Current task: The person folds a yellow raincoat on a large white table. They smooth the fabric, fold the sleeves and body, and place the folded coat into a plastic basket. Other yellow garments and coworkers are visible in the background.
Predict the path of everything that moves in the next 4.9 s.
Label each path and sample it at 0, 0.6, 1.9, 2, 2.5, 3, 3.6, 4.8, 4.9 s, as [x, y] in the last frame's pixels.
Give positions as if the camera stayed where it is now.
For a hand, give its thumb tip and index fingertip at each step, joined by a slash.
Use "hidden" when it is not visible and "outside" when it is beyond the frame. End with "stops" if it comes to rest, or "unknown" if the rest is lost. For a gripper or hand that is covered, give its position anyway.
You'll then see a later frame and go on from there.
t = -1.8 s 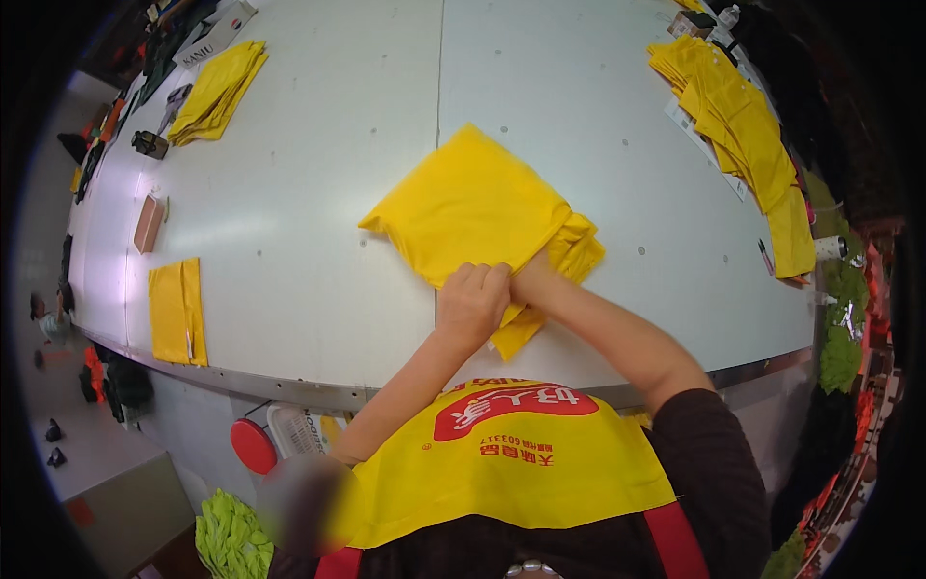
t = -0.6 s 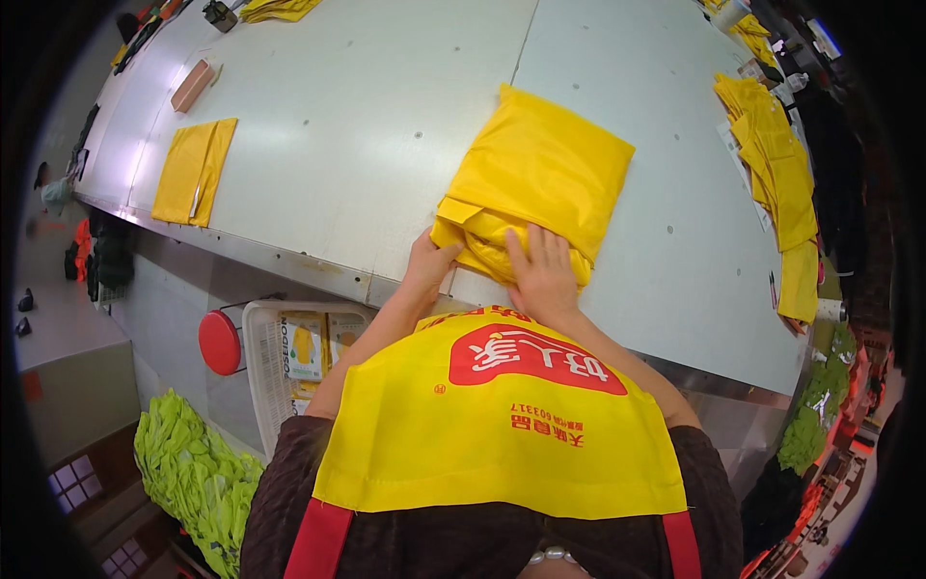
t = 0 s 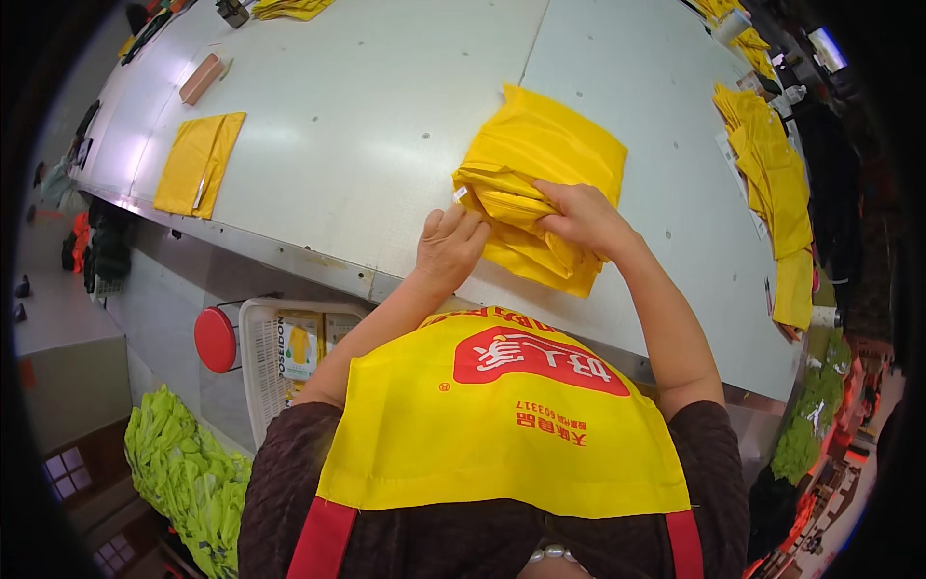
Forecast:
left hand: [477, 236]/[485, 227] [480, 251]/[473, 242] [550, 259]/[545, 249] [531, 255]/[516, 236] [538, 244]/[532, 236] [540, 237]/[536, 232] [453, 196]/[449, 187] [470, 223]/[455, 211] [470, 224]/[455, 212]
right hand: [545, 222]/[542, 201] [530, 248]/[505, 222] [568, 243]/[564, 211] [567, 246]/[565, 226] [578, 255]/[587, 247] [588, 256]/[587, 275] [554, 238]/[554, 255] [479, 226]/[489, 236] [476, 226]/[490, 231]

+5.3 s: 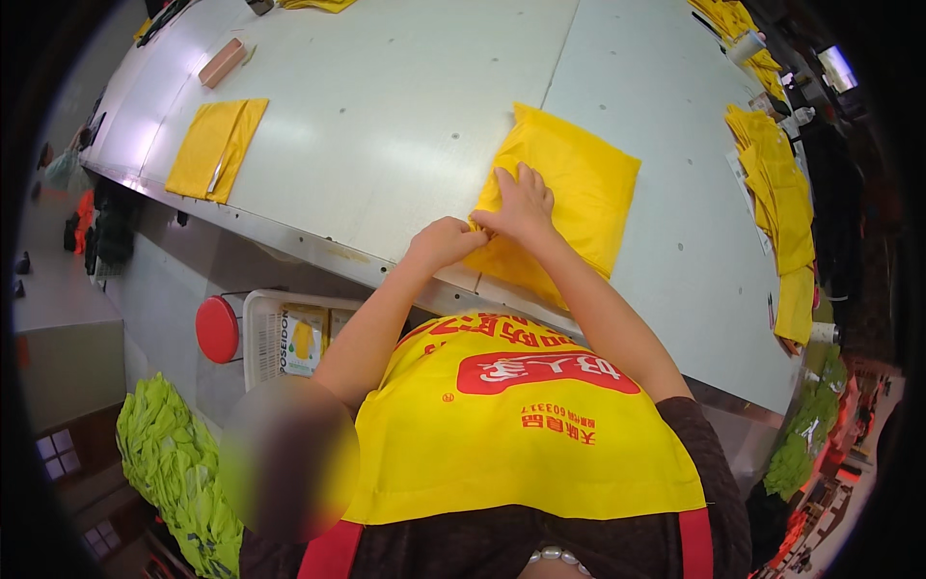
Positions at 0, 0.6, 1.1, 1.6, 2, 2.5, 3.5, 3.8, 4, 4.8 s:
yellow raincoat package with POSEIDON label: [558, 200] [557, 200] [557, 200] [556, 206] [549, 199] [545, 204] [429, 342] [344, 375] stops
left hand: [486, 240]/[468, 245] [474, 233]/[472, 241] [449, 159]/[453, 169] [512, 242]/[500, 234] [523, 240]/[508, 239] [530, 296]/[531, 246] [369, 409]/[369, 402] [306, 432]/[311, 428] [320, 424]/[322, 428] [493, 365]/[499, 355]
right hand: [481, 216]/[500, 174] [483, 225]/[494, 171] [486, 229]/[487, 185] [594, 245]/[602, 223] [591, 245]/[600, 223] [595, 243]/[600, 222] [440, 341]/[430, 303] [336, 357]/[328, 326] [339, 352]/[332, 328] [521, 465]/[526, 461]

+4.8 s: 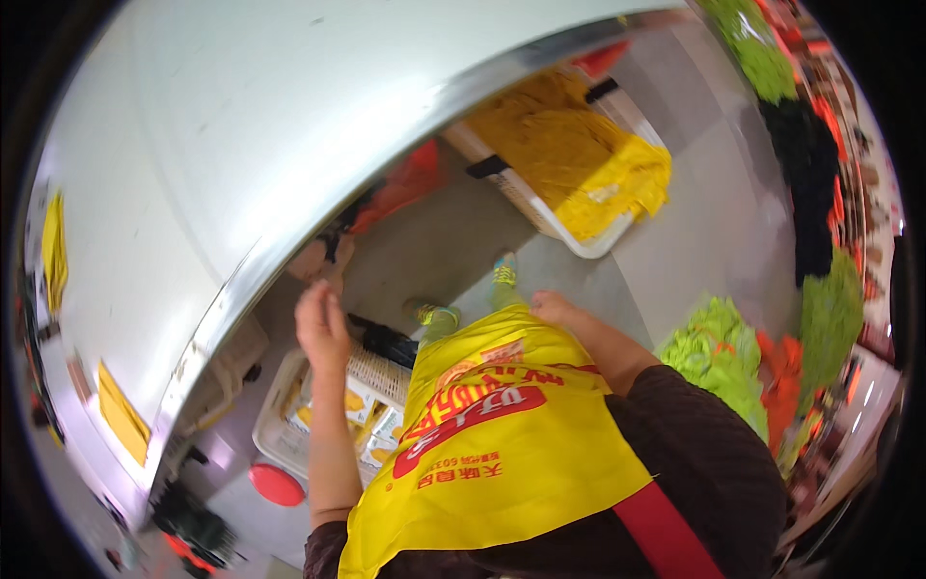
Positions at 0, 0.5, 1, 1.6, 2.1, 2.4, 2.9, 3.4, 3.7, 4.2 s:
yellow hooded raincoat: [567, 152] [567, 152] [557, 132] [574, 143] [515, 261] [277, 341] [291, 279] [365, 213] [309, 229] [225, 291]
left hand: [333, 299]/[327, 286] [459, 55]/[436, 29] [442, 47]/[421, 26] [461, 57]/[442, 38] [316, 324]/[305, 309] [315, 400]/[299, 376] outside/[123, 561] unknown
right hand: [530, 310]/[533, 301] [620, 220]/[621, 216] [653, 191]/[660, 193] [638, 194]/[618, 184] outside unknown

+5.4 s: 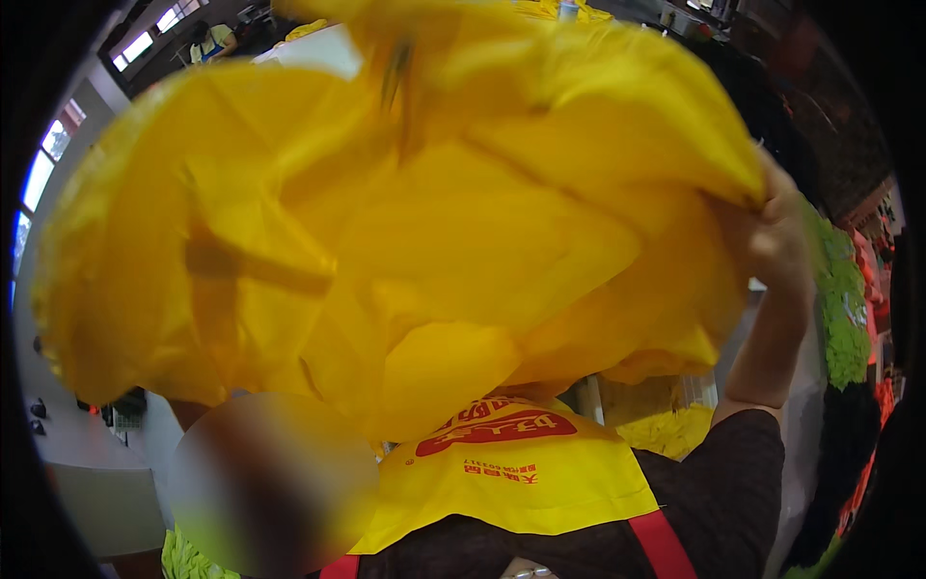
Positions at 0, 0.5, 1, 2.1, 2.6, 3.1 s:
yellow hooded raincoat: [420, 232] [511, 185] [486, 221] [456, 230] [452, 212] [467, 235]
left hand: [183, 211]/[182, 195] [435, 101]/[422, 70] [388, 228]/[373, 213] [457, 422]/[464, 426] [443, 315]/[455, 320] [492, 259]/[494, 258]
right hand: [715, 199]/[702, 146] [585, 135]/[584, 117] [568, 224]/[573, 195] [455, 83]/[457, 82] [535, 191]/[527, 196] [537, 194]/[531, 196]

